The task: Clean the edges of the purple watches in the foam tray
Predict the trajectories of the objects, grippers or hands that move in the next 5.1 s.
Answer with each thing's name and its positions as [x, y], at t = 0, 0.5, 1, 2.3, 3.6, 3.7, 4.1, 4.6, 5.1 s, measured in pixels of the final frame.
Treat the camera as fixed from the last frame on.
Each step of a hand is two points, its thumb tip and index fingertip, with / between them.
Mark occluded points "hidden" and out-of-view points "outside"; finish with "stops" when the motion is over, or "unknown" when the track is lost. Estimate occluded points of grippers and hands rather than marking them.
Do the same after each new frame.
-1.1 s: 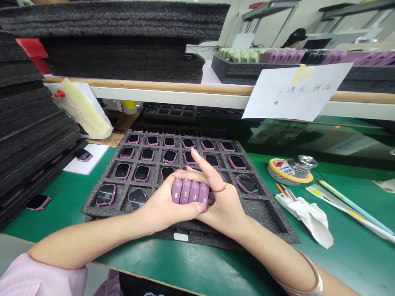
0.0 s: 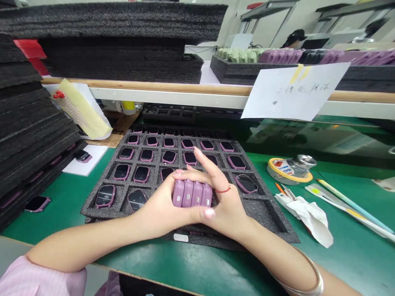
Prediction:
purple smartwatch: [207, 196] [208, 199] [215, 198] [211, 199] [204, 202] [204, 202] [204, 202] [205, 203] [201, 199]
purple smartwatch: [197, 195] [199, 198] [205, 197] [201, 197] [194, 195] [194, 195] [195, 193] [195, 200] [193, 196]
purple smartwatch: [188, 194] [190, 196] [195, 196] [192, 191] [185, 195] [185, 195] [185, 192] [186, 199] [185, 194]
left hand: [217, 212]/[198, 180] [219, 224]/[198, 179] [221, 232]/[200, 181] [204, 198]/[200, 178] [202, 203]/[195, 184] [202, 204]/[196, 185] [206, 201]/[200, 182] [216, 225]/[200, 181] [211, 217]/[194, 173]
right hand: [175, 205]/[192, 150] [176, 208]/[186, 157] [179, 214]/[197, 149] [182, 203]/[203, 146] [176, 207]/[192, 153] [176, 209]/[193, 153] [178, 206]/[193, 153] [176, 211]/[194, 150] [265, 179]/[251, 170]

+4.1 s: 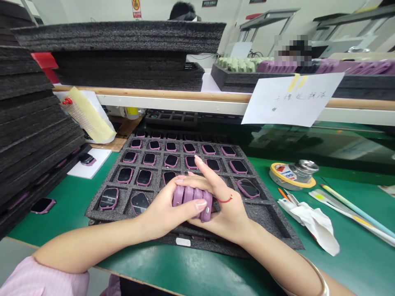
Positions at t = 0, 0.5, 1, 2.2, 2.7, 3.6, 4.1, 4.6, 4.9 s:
purple smartwatch: [207, 206] [208, 206] [204, 202] [210, 210] [209, 212] [207, 208] [208, 211] [210, 210] [216, 217]
purple smartwatch: [197, 196] [198, 203] [196, 200] [201, 207] [202, 209] [199, 205] [200, 208] [201, 207] [204, 215]
purple smartwatch: [188, 195] [189, 202] [188, 197] [193, 205] [194, 206] [191, 203] [192, 206] [192, 206] [194, 214]
purple smartwatch: [178, 196] [180, 199] [180, 197] [185, 203] [186, 205] [183, 202] [183, 204] [183, 205] [182, 216]
white and yellow toothbrush: [358, 220] [358, 220] [358, 220] [352, 168] [260, 183] [262, 180] [327, 188] [332, 209] [337, 234]
left hand: [209, 204]/[202, 186] [219, 229]/[203, 184] [214, 221]/[197, 176] [213, 230]/[203, 198] [214, 233]/[205, 202] [212, 229]/[203, 199] [212, 233]/[203, 199] [214, 231]/[203, 186] [214, 235]/[205, 191]
right hand: [181, 209]/[196, 157] [180, 214]/[197, 154] [267, 184]/[253, 175] [330, 166]/[333, 173] [231, 186]/[243, 196] [234, 183]/[240, 195] [320, 187]/[315, 202] [287, 188]/[286, 184] [248, 170]/[223, 159]

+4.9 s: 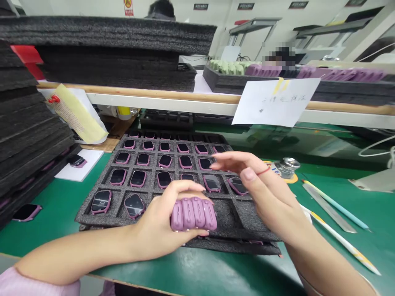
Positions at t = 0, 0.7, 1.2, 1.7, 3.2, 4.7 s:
purple smartwatch: [210, 215] [203, 208] [210, 201] [201, 204] [190, 203] [189, 204]
purple smartwatch: [199, 214] [194, 211] [200, 199] [192, 202] [176, 203] [174, 206]
purple smartwatch: [188, 214] [185, 214] [190, 198] [183, 201] [167, 203] [167, 207]
purple smartwatch: [177, 216] [175, 217] [180, 197] [174, 199] [159, 202] [161, 207]
left hand: [208, 233]/[199, 190] [198, 217]/[205, 188] [208, 240]/[181, 157] [210, 229]/[204, 198] [178, 193]/[199, 188] [178, 184]/[196, 189]
right hand: [239, 168]/[216, 158] [191, 226]/[169, 175] [175, 215]/[197, 148] [175, 209]/[189, 154] [222, 176]/[220, 181] [217, 203]/[212, 199]

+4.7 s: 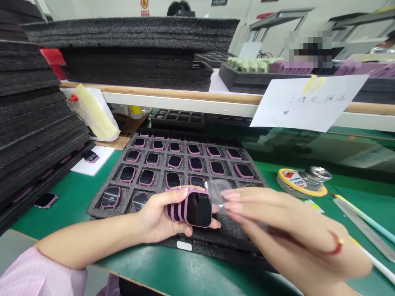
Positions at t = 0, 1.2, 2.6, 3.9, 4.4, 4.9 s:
purple smartwatch: [199, 209] [200, 209] [230, 221] stops
purple smartwatch: [183, 209] [182, 212] [192, 202] [194, 205] [194, 207] [190, 211]
left hand: [188, 187]/[207, 194] [192, 182]/[213, 205] [189, 176]/[202, 198] [192, 177]/[208, 197] [195, 187]/[207, 202] [197, 186]/[201, 207]
right hand: [230, 210]/[225, 206] [197, 220]/[197, 186] [193, 213]/[198, 213] [227, 185]/[221, 167] [228, 229]/[206, 222] [193, 226]/[192, 200]

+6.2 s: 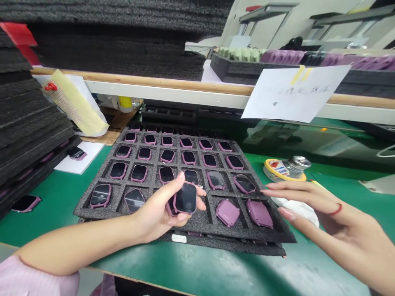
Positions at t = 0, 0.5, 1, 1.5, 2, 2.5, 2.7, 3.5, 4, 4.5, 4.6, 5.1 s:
purple smartwatch: [186, 198] [183, 197] [186, 200] [187, 201] [188, 202] [192, 212] [192, 206] [195, 204] hidden hidden hidden [197, 213]
purple smartwatch: [172, 205] [169, 204] [171, 206] [171, 207] [171, 207] [174, 199] [172, 209] [169, 192] [183, 203] stops
left hand: [188, 172]/[203, 194] [185, 171]/[193, 198] [188, 172]/[203, 193] [190, 177]/[203, 194] [190, 180]/[199, 196] [198, 189]/[196, 203] [189, 175]/[199, 202] [173, 163]/[184, 179] [189, 172]/[196, 208] [188, 173]/[198, 199] [186, 171]/[198, 198] [186, 170]/[202, 198]
right hand: [276, 208]/[261, 198] [186, 207]/[191, 208] [232, 167]/[228, 170] [217, 185]/[216, 185] [211, 216]/[195, 212] [181, 228]/[185, 184] [186, 220]/[189, 188] [199, 204]/[196, 196] [189, 215]/[195, 216] [184, 218]/[189, 211] [188, 210]/[192, 212] [214, 189]/[215, 182]

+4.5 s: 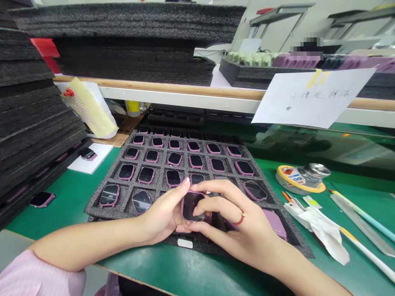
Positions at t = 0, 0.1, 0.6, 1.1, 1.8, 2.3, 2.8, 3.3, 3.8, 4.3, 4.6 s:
purple smartwatch: [193, 206] [193, 205] [193, 205] [193, 205] [193, 206] [193, 207] [193, 207] [196, 215] [194, 208] [205, 184] [173, 207]
left hand: [196, 177]/[205, 204] [194, 174]/[205, 202] [194, 173]/[209, 202] [194, 173]/[211, 201] [194, 174]/[212, 201] [194, 176]/[211, 201] [198, 176]/[211, 202] [204, 186]/[204, 208] [196, 175]/[208, 206] [235, 280]/[223, 286] outside
right hand: [192, 221]/[197, 215] [195, 214]/[199, 216] [222, 194]/[224, 187] [189, 219]/[191, 187] [191, 220]/[191, 189] [224, 204]/[218, 201] [215, 234]/[191, 228] [187, 225]/[188, 189] [189, 224]/[191, 191] [201, 191]/[201, 174] [173, 216]/[169, 194]

